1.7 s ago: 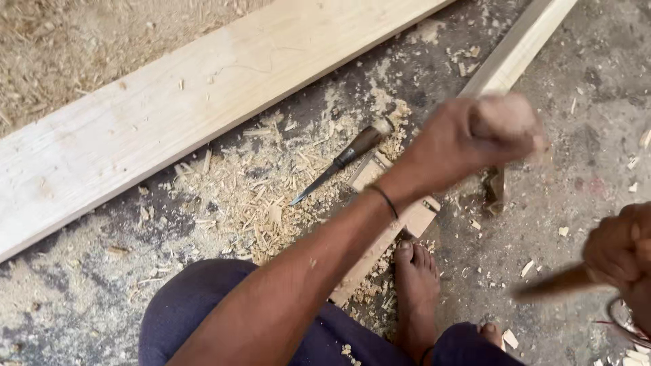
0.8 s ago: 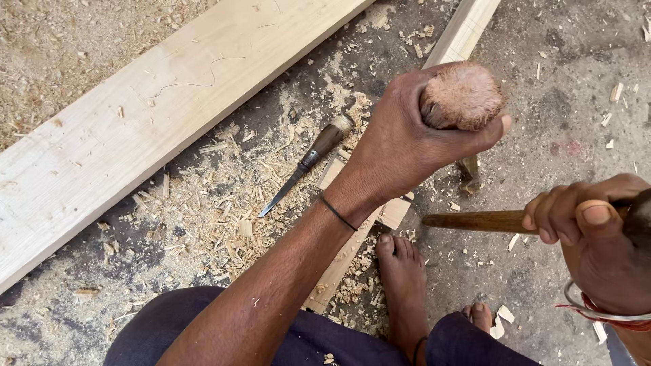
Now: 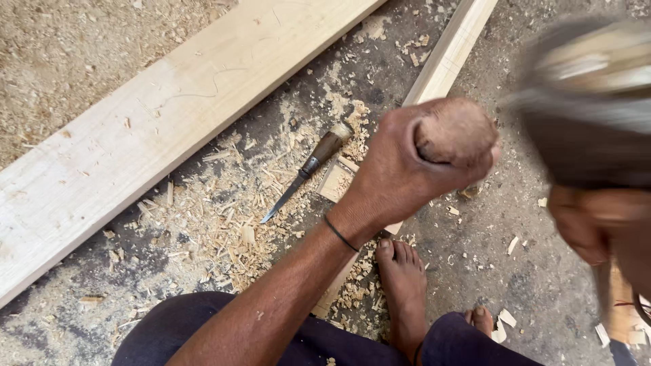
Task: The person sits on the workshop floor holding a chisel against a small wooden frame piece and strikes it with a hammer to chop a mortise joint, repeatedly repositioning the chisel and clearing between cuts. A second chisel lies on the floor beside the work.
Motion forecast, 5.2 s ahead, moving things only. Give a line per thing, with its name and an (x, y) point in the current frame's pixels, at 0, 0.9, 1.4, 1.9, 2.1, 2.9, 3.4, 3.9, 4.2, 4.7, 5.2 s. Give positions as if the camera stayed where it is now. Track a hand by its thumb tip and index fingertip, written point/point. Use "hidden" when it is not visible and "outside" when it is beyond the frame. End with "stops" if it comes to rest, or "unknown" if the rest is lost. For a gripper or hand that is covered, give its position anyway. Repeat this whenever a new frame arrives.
wide chisel with reddish-brown wooden handle: (452, 134) (481, 152) (476, 136) (459, 124) (442, 148) (444, 169) (444, 128) (441, 109) (462, 140) (455, 164) (436, 165)
iron-headed hammer with wooden handle: (600, 153) (580, 137) (611, 122) (628, 304) (557, 137) (556, 183) (600, 194) (607, 198) (611, 194) (582, 190) (598, 232)
left hand: (486, 164)/(475, 128) (512, 189)/(506, 134) (505, 166)/(489, 111) (493, 160)/(479, 115) (485, 174)/(479, 135) (488, 194)/(485, 155) (486, 139)/(469, 99) (484, 134)/(467, 100) (495, 166)/(478, 119) (483, 185)/(478, 157) (470, 190)/(458, 176)
right hand: (399, 236)/(403, 235) (412, 242)/(407, 225) (394, 255)/(397, 246) (483, 205)/(443, 207) (576, 197)/(539, 211) (416, 238)/(409, 238) (555, 223)/(579, 269) (398, 229)/(397, 224) (396, 251)/(400, 241) (544, 228)/(520, 232) (512, 225)/(532, 238)

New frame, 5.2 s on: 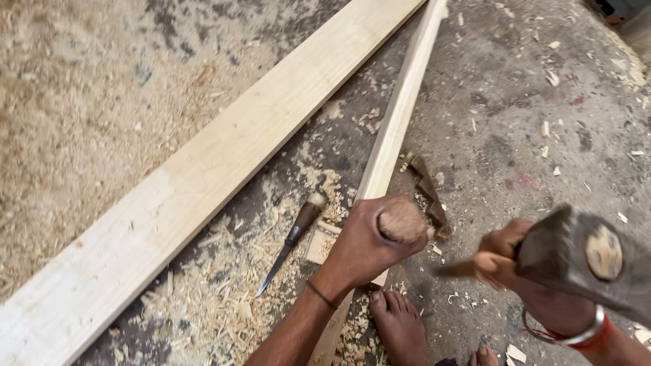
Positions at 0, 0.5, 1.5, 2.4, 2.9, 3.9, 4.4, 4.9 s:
wide chisel with reddish-brown wooden handle: (400, 222) (378, 208) (338, 185) (352, 196) (361, 198) (350, 179) (359, 170) (448, 223)
iron-headed hammer with wooden handle: (549, 259) (501, 230) (477, 208) (483, 209) (495, 217) (537, 277) (542, 270) (554, 270)
left hand: (431, 239)/(420, 228) (412, 220)/(391, 225) (368, 191)/(345, 172) (372, 209)/(364, 208) (383, 213)/(378, 204) (395, 184)/(381, 176) (415, 192)/(365, 143) (471, 264)/(470, 210)
right hand: (478, 264)/(501, 273) (471, 214)/(474, 227) (447, 193)/(445, 211) (434, 191)/(444, 208) (459, 200)/(463, 216) (387, 272)/(391, 268) (367, 290)/(376, 282) (374, 290)/(382, 284)

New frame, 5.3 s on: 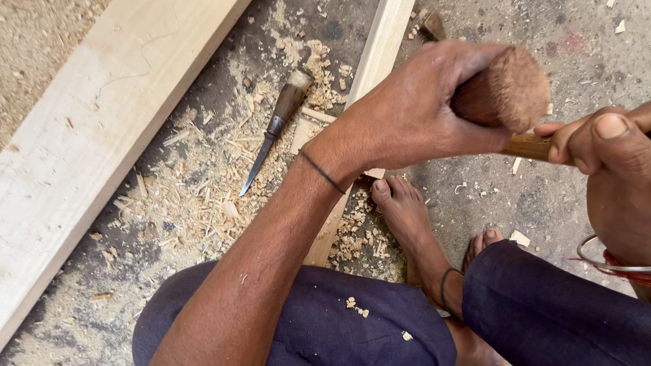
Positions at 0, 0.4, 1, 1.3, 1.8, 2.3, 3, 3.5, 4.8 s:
wide chisel with reddish-brown wooden handle: (488, 97) (492, 88) (502, 99) (496, 102) (495, 111) (499, 100) (498, 97) (478, 102) (465, 98)
iron-headed hammer with wooden handle: (570, 148) (564, 145) (583, 144) (610, 143) (623, 189) (625, 244) (630, 236) (616, 130) (614, 164)
left hand: (508, 148)/(522, 77) (529, 143)/(539, 65) (531, 157)/(545, 76) (517, 158)/(539, 79) (506, 165)/(536, 91) (513, 153)/(536, 61) (509, 153)/(538, 55) (494, 160)/(524, 80) (479, 149)/(495, 48)

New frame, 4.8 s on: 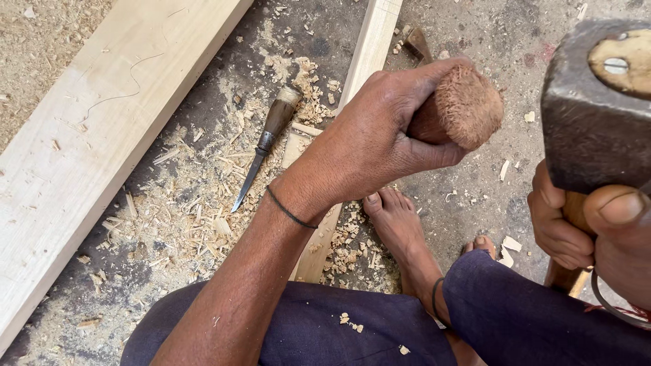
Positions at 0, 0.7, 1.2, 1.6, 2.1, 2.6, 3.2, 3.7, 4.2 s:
wide chisel with reddish-brown wooden handle: (448, 112) (454, 114) (443, 114) (399, 135) (431, 107) (448, 125) (427, 120) (393, 124) (384, 127)
iron-headed hammer with wooden handle: (595, 168) (602, 169) (595, 144) (518, 171) (569, 151) (595, 170) (551, 145) (515, 138) (506, 131)
left hand: (463, 160)/(473, 64) (470, 166)/(483, 70) (461, 167)/(476, 95) (431, 170)/(457, 123) (444, 161)/(455, 67) (457, 171)/(473, 79) (440, 156)/(457, 89) (425, 150)/(439, 104) (415, 150)/(425, 111)

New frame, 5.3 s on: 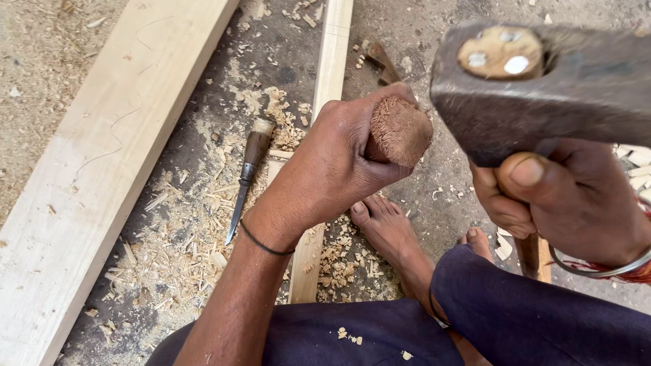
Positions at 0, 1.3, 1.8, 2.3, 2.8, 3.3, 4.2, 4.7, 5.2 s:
wide chisel with reddish-brown wooden handle: (395, 133) hidden (359, 117) (392, 135) (407, 136) (419, 146) (374, 158) (352, 163) (352, 142)
iron-headed hammer with wooden handle: (529, 127) (454, 146) (531, 121) (543, 137) (554, 149) (562, 161) (479, 156) (479, 152) (493, 142)
left hand: (407, 172)/(409, 97) (382, 172)/(385, 127) (390, 123)/(378, 92) (422, 185)/(413, 126) (442, 201)/(434, 104) (456, 213)/(446, 106) (407, 186)/(411, 117) (396, 184)/(396, 131) (391, 180)/(395, 127)
right hand: (355, 193)/(360, 184) (362, 199)/(372, 186) (414, 172)/(413, 185) (356, 212)/(364, 198) (355, 209)/(363, 195) (353, 217)/(354, 198) (354, 209)/(366, 197) stops

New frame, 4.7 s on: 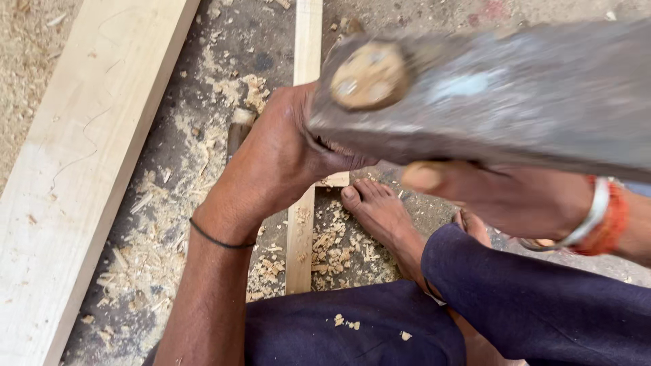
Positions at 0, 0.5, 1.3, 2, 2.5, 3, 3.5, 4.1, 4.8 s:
wide chisel with reddish-brown wooden handle: (331, 145) (327, 124) (312, 133) (135, 79) (171, 71) (159, 157) stops
narrow chisel with pale-capped dark handle: (238, 134) (238, 134) (238, 134) (238, 134) (238, 134) (235, 118) (236, 113) (180, 87) (356, 132)
iron-headed hammer with wooden handle: (468, 127) (482, 115) (462, 109) (531, 119) (526, 108) (530, 109) (527, 96) (524, 92) (521, 109)
left hand: (381, 164)/(376, 109) (375, 160)/(375, 105) (381, 152)/(365, 116) (164, 26)/(174, 39) (213, 80)/(196, 85) (239, 127)/(217, 103) (251, 135)/(241, 119) (243, 62)/(227, 63) (392, 148)/(384, 123)
right hand: (347, 195)/(358, 182) (350, 195)/(361, 183) (342, 187)/(352, 179) (352, 197)/(365, 181) (348, 198)/(362, 180) (346, 202)/(360, 186) (343, 203)/(358, 187) (346, 201)/(360, 184) (350, 207)/(341, 186)

